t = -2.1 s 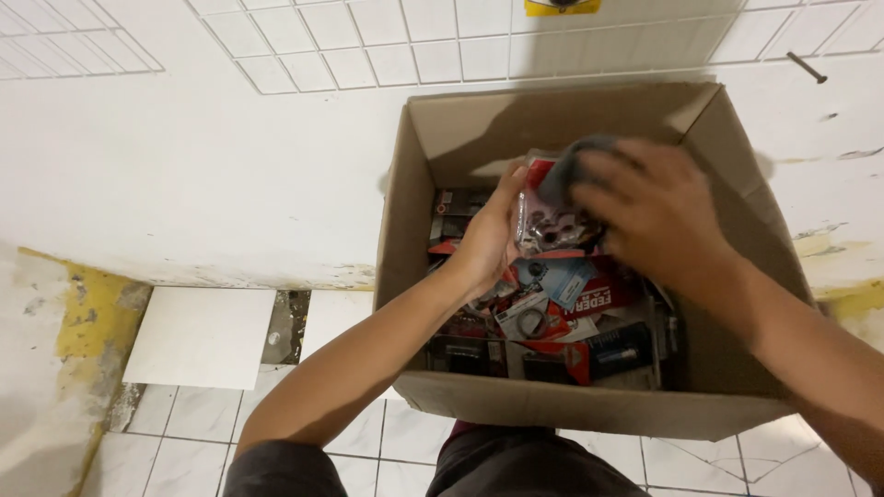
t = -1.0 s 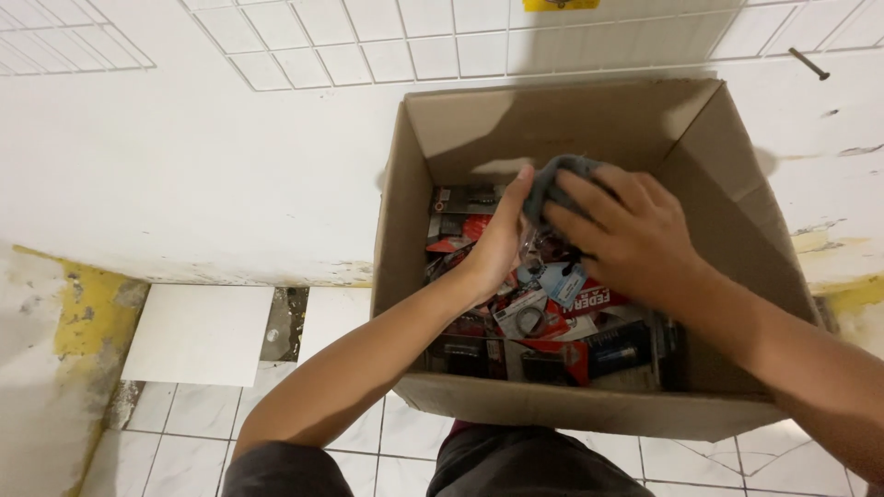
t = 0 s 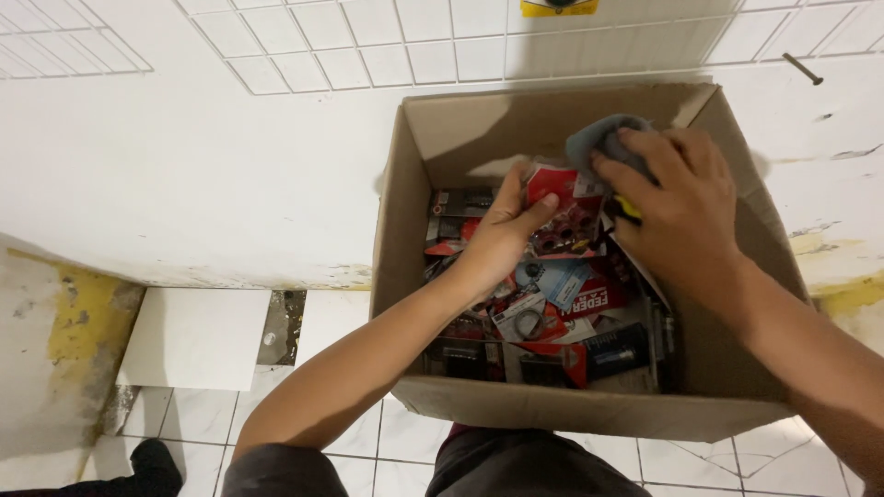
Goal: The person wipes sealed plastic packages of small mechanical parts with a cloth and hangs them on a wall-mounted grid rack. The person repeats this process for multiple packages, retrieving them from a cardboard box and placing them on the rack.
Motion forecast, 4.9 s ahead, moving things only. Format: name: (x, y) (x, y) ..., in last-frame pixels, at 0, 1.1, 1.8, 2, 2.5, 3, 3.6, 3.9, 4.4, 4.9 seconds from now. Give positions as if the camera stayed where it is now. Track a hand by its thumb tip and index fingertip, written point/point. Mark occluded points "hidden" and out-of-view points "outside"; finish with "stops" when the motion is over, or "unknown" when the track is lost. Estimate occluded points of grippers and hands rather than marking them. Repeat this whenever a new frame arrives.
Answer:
red-and-clear blister pack of rollers: (565, 211) (564, 213) (544, 189) (526, 172) (519, 170) (526, 181) (565, 202) (548, 212) (549, 213) (545, 186)
grey and yellow cloth: (605, 148) (602, 151) (610, 148) (587, 192) (563, 198) (590, 182) (616, 153) (570, 163) (577, 171) (547, 206)
left hand: (550, 203)/(551, 160) (555, 205)/(559, 173) (524, 176)/(529, 159) (503, 162)/(508, 155) (490, 162)/(490, 161) (477, 157)/(505, 166) (508, 160)/(573, 155) (499, 162)/(565, 162) (513, 142)/(551, 150) (506, 146)/(552, 148)
right hand: (620, 191)/(602, 157) (622, 185)/(597, 161) (617, 189)/(603, 158) (604, 236)/(586, 198) (580, 253)/(541, 216) (592, 224)/(577, 187) (623, 190)/(626, 137) (593, 202)/(575, 168) (574, 201)/(571, 183) (554, 251)/(552, 226)

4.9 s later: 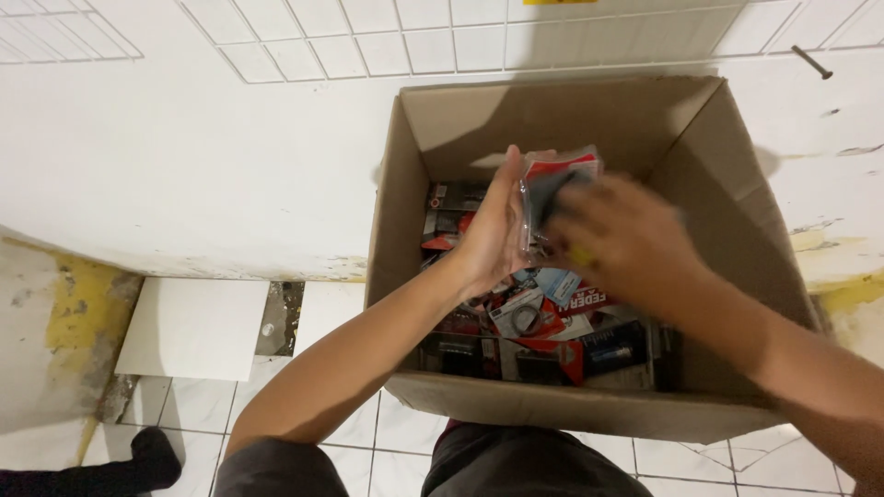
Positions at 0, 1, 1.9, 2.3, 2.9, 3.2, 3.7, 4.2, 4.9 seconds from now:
red-and-clear blister pack of rollers: (550, 179) (558, 196) (554, 190) (558, 188) (538, 197) (543, 194) (542, 202) (553, 205) (537, 215)
grey and yellow cloth: (551, 200) (543, 239) (545, 227) (561, 226) (560, 222) (540, 242) (571, 222) (588, 162) (572, 178)
left hand: (510, 138)/(557, 139) (519, 149)/(548, 160) (515, 147)/(551, 160) (543, 170)/(531, 166) (518, 182)/(513, 162) (516, 175)/(521, 166) (517, 156)/(503, 160) (514, 154)/(575, 188) (518, 156)/(581, 184)
right hand: (557, 246)/(556, 220) (523, 286)/(532, 276) (541, 272)/(535, 256) (536, 270)/(540, 264) (568, 253)/(562, 228) (549, 282)/(537, 259) (547, 257)/(560, 249) (610, 196)/(575, 175) (592, 219)/(554, 210)

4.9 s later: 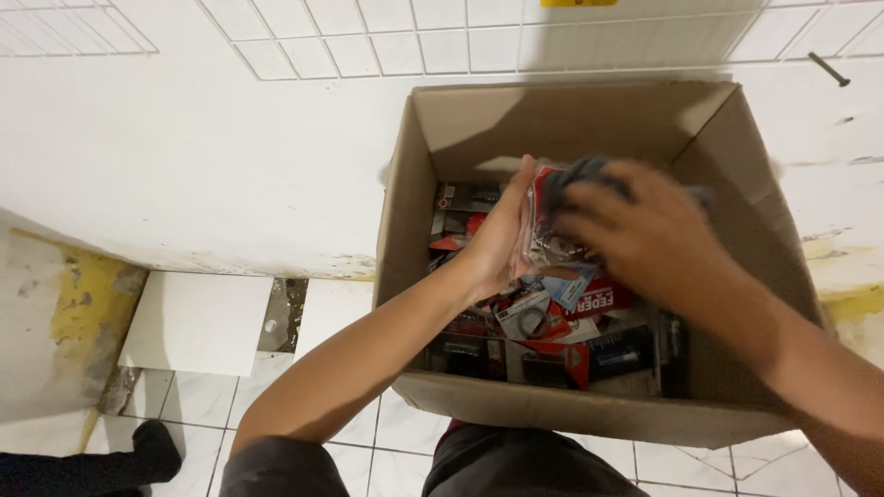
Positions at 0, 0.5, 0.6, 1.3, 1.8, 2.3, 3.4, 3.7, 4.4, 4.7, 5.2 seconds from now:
red-and-clear blister pack of rollers: (544, 218) (568, 213) (558, 219) (557, 228) (567, 217) (571, 216) (569, 199) (562, 178) (545, 222) (553, 227) (528, 184)
grey and yellow cloth: (580, 182) (608, 155) (591, 164) (580, 170) (602, 157) (608, 152) (641, 130) (571, 199) (589, 183) (589, 185) (576, 204)
left hand: (527, 159)/(590, 188) (521, 155)/(592, 174) (528, 157)/(596, 165) (525, 165)/(596, 180) (508, 160)/(589, 171) (513, 157)/(593, 174) (508, 152)/(575, 155) (517, 163)/(581, 197) (517, 151)/(592, 166) (527, 154)/(599, 179) (496, 132)/(517, 153)
right hand: (600, 223)/(562, 213) (622, 185)/(602, 167) (596, 201)/(574, 185) (607, 220)/(568, 181) (617, 194)/(600, 171) (619, 190)/(598, 173) (642, 171)/(639, 153) (577, 253)/(543, 229) (601, 237)/(568, 216) (599, 229)/(568, 208) (579, 246)/(563, 238)

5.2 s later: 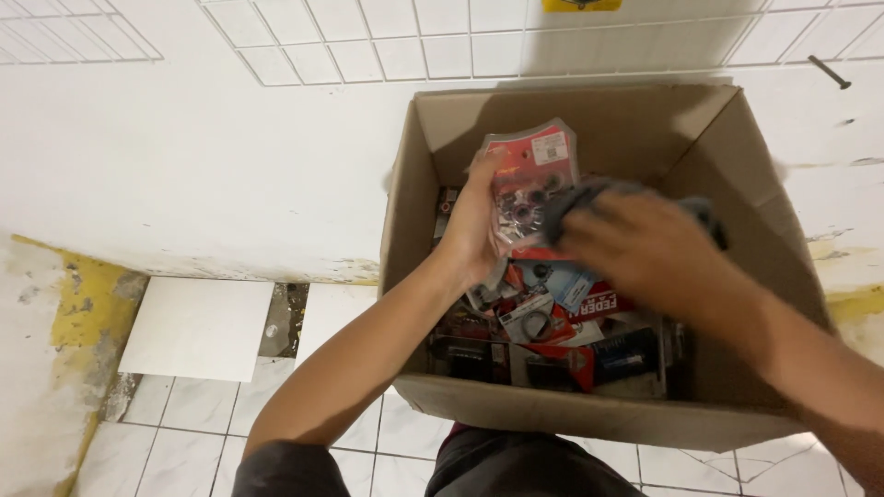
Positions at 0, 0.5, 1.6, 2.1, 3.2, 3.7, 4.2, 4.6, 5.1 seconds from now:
red-and-clear blister pack of rollers: (532, 186) (548, 196) (572, 203) (551, 180) (552, 222) (550, 194) (542, 190) (540, 187) (539, 202)
grey and yellow cloth: (580, 206) (595, 193) (633, 180) (545, 218) (575, 175) (545, 238) (536, 240) (544, 230) (575, 181)
left hand: (500, 135)/(520, 156) (511, 164)/(536, 163) (549, 204)/(554, 165) (522, 159)/(568, 143) (538, 147)/(582, 157) (507, 138)/(568, 136) (501, 138)/(554, 132) (491, 134)/(551, 127) (500, 136)/(567, 138)
right hand: (583, 247)/(567, 240) (629, 223)/(594, 212) (622, 176)/(626, 139) (542, 271)/(535, 228) (607, 205)/(581, 191) (578, 261)/(539, 251) (564, 261)/(534, 252) (566, 254)/(526, 241) (598, 215)/(577, 194)

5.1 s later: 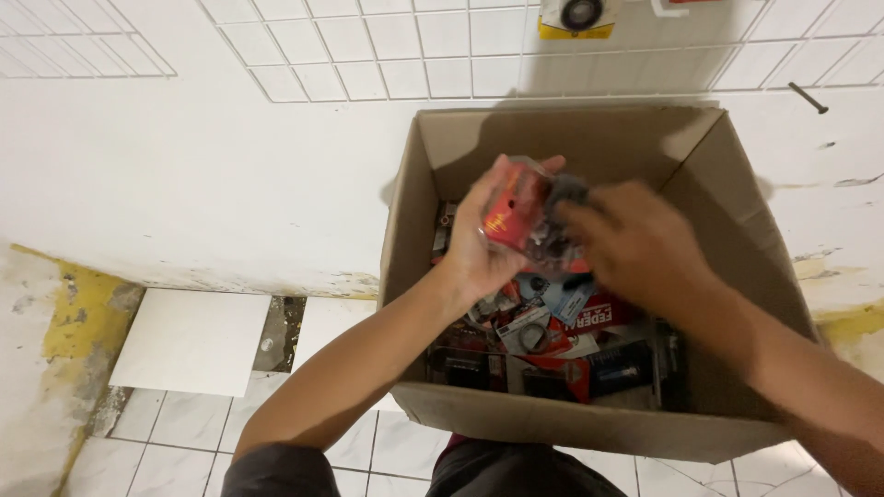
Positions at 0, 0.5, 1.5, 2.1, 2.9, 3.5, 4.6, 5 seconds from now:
red-and-clear blister pack of rollers: (533, 217) (541, 227) (565, 226) (550, 240) (539, 219) (532, 219) (566, 215) (579, 180)
grey and yellow cloth: (568, 197) (577, 187) (526, 258) (566, 180) (576, 186) (551, 231) (583, 187) (576, 203)
left hand: (496, 155)/(559, 157) (516, 162)/(561, 169) (532, 167)/(579, 195) (535, 175)/(568, 192) (505, 161)/(550, 171) (497, 172)/(544, 185) (537, 180)/(568, 148) (527, 166)/(565, 144)
right hand: (590, 230)/(570, 210) (597, 219)/(575, 203) (532, 286)/(517, 283) (575, 200)/(583, 209) (586, 214)/(578, 202) (541, 303)/(557, 251) (568, 235)/(558, 202) (548, 254)/(535, 219)

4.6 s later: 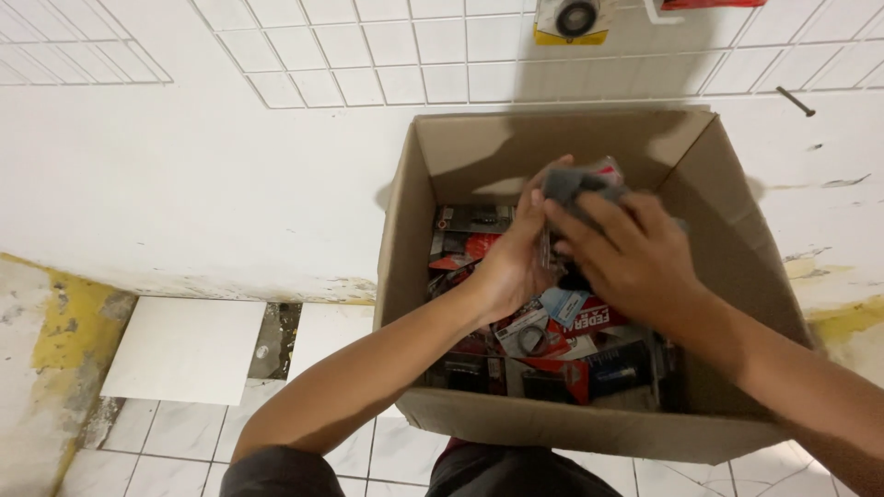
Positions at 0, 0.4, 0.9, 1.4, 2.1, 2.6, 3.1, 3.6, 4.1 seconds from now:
red-and-clear blister pack of rollers: (564, 221) (575, 186) (564, 199) (514, 177) (569, 129) outside outside hidden hidden
grey and yellow cloth: (580, 193) (574, 209) (572, 235) (561, 216) (576, 312) stops
left hand: (534, 186)/(564, 154) (524, 173)/(561, 151) (512, 180)/(555, 150) (446, 157)/(520, 156) (550, 147)/(554, 90) outside outside outside unknown
right hand: (565, 240)/(555, 208) (546, 259)/(533, 225) (545, 289)/(524, 273) (560, 240)/(560, 227) (705, 85)/(612, 141) outside outside unknown

